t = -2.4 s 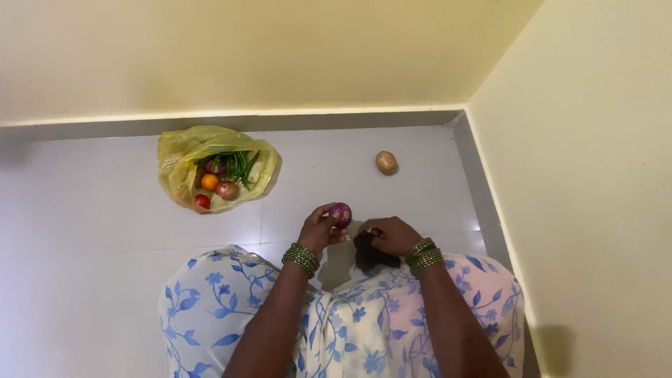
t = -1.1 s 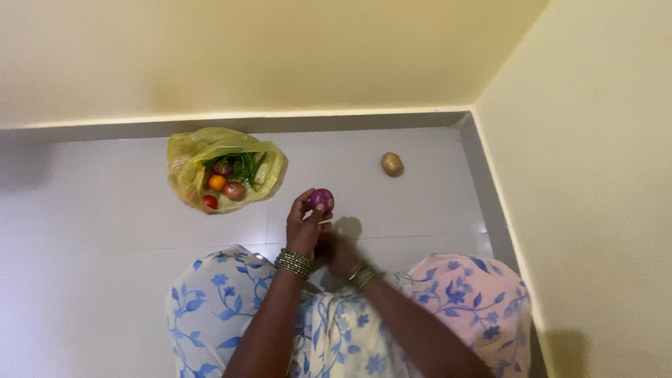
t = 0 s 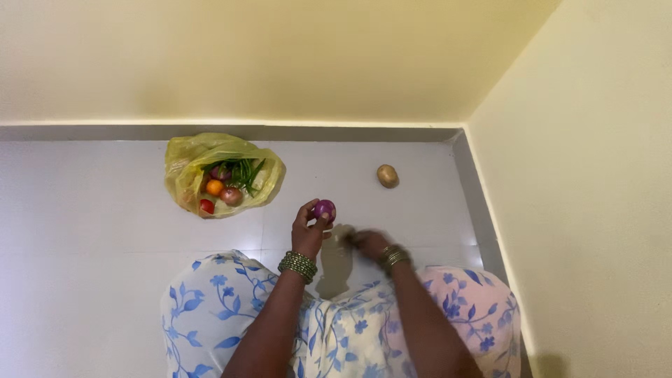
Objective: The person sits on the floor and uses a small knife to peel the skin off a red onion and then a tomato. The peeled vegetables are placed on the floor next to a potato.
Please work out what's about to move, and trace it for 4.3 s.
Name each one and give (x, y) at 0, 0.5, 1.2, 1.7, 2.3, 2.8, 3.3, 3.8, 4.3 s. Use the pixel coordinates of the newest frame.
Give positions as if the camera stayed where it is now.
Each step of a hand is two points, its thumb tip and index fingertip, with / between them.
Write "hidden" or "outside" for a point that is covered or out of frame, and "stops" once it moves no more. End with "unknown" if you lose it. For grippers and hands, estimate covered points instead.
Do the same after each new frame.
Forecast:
purple-red onion: (324, 211) (323, 214) (339, 230) (341, 236) (343, 261) (342, 251) (341, 245) stops
small black cloth: (351, 239) (452, 192) (359, 212) (363, 231) (363, 234) (366, 229) (362, 225) (363, 232) (361, 215)
left hand: (326, 214)/(317, 200) (325, 218)/(316, 204) (329, 222)/(340, 223) (333, 221)/(347, 227) (354, 249)/(361, 239) (352, 234)/(358, 231) (349, 228)/(346, 234) (349, 218)/(345, 228) (345, 221)/(346, 214)
right hand: (354, 242)/(344, 235) (441, 202)/(439, 197) (362, 228)/(364, 220) (368, 223)/(369, 228) (372, 230)/(375, 226) (378, 218)/(375, 219) (366, 241)/(368, 219) (367, 233)/(370, 232) (363, 224)/(365, 214)

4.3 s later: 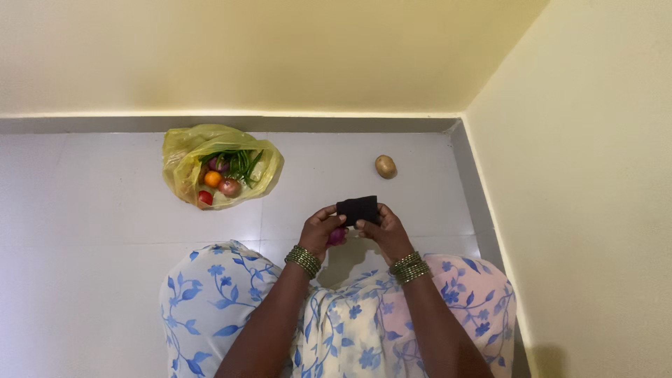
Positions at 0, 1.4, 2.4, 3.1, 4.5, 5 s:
purple-red onion: (336, 235) (337, 234) (340, 240) (347, 217) hidden (347, 218)
small black cloth: (358, 210) (360, 216) (365, 219) (364, 212) (345, 217) (361, 227)
left hand: (342, 216)/(343, 209) (339, 213)/(341, 218) (352, 223)/(351, 222) (345, 216)/(347, 212) (352, 231)/(345, 209) (354, 228)/(344, 207)
right hand: (360, 219)/(362, 209) (367, 220)/(364, 216) (367, 216)/(365, 210) (360, 215)/(362, 210) (360, 225)/(347, 212) (360, 227)/(352, 222)

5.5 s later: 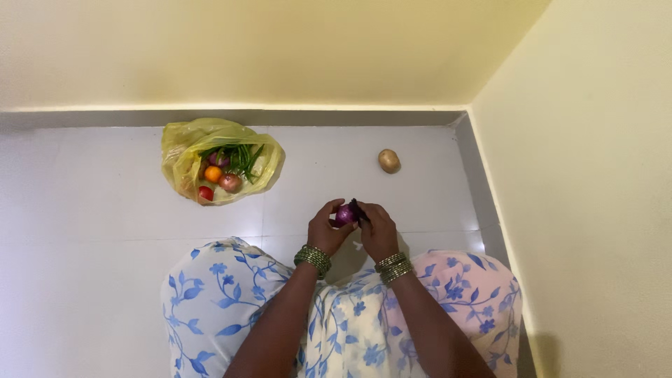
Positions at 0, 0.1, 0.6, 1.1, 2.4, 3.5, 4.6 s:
purple-red onion: (345, 215) (345, 215) (348, 216) (350, 218) (376, 211) (371, 213) hidden
small black cloth: (358, 211) (361, 212) (340, 213) (364, 217) (365, 204) (363, 204) (343, 206)
left hand: (355, 227)/(342, 203) (355, 224)/(342, 200) (347, 221)/(341, 203) (359, 230)/(352, 203) (343, 210)/(341, 204) (323, 196)/(339, 198) (348, 221)/(343, 209)
right hand: (365, 217)/(358, 201) (366, 216)/(360, 201) (354, 226)/(341, 214) (366, 218)/(357, 211) (388, 202)/(376, 202) (385, 201)/(374, 202) (352, 222)/(343, 209)

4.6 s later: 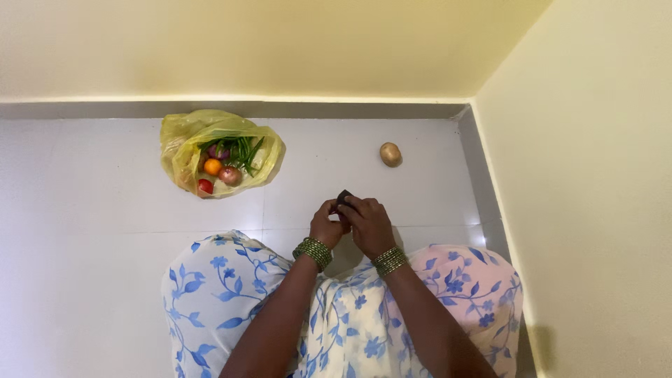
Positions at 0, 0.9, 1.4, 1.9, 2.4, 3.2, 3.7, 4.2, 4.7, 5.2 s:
purple-red onion: hidden (350, 211) (342, 217) (348, 211) (345, 211) (341, 212) (341, 212) (341, 212) (341, 216) (336, 215)
small black cloth: (344, 201) (359, 204) (345, 204) (361, 215) (340, 207) (358, 213) (336, 208) (357, 213) (343, 204) (341, 206)
right hand: (353, 217)/(344, 204) (365, 208)/(357, 197) (354, 219)/(344, 206) (361, 214)/(352, 206) (352, 222)/(338, 213) (358, 216)/(350, 205) (348, 226)/(334, 216) (357, 216)/(349, 205) (356, 218)/(345, 205) (356, 214)/(345, 196)

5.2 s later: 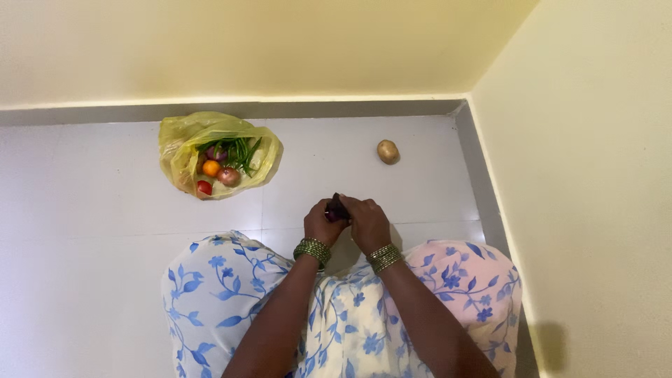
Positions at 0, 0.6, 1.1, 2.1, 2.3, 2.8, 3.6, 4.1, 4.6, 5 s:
small black cloth: (338, 206) (354, 210) (335, 206) (349, 210) (341, 204) (330, 206) (347, 209) (351, 214) (335, 210) (331, 207)
right hand: (353, 213)/(342, 196) (353, 215)/(350, 204) (344, 220)/(334, 211) (355, 215)/(347, 199) (353, 215)/(343, 199) (345, 220)/(331, 207) (350, 216)/(343, 202) (351, 217)/(343, 208) (348, 218)/(335, 206) (347, 218)/(333, 206)

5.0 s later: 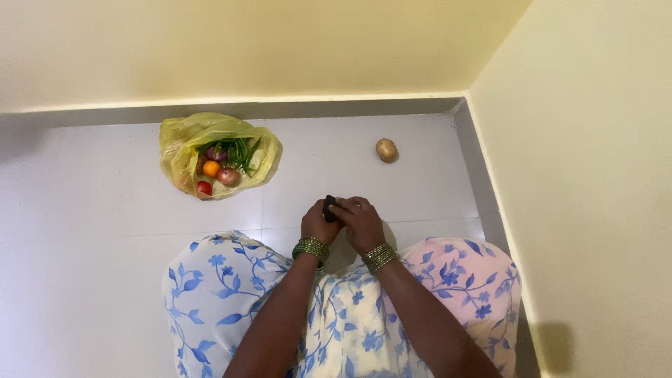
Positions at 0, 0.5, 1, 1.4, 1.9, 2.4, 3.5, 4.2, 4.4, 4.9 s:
small black cloth: (330, 207) (349, 215) (347, 209) (329, 208) (341, 207) (350, 224) (333, 207) (341, 202) (346, 204) (351, 205)
right hand: (346, 217)/(332, 206) (347, 217)/(342, 210) (353, 215)/(346, 203) (344, 221)/(330, 210) (352, 214)/(341, 200) (349, 221)/(341, 215) (352, 218)/(335, 204) (356, 211)/(342, 197) (357, 209)/(348, 196) (352, 215)/(344, 204)

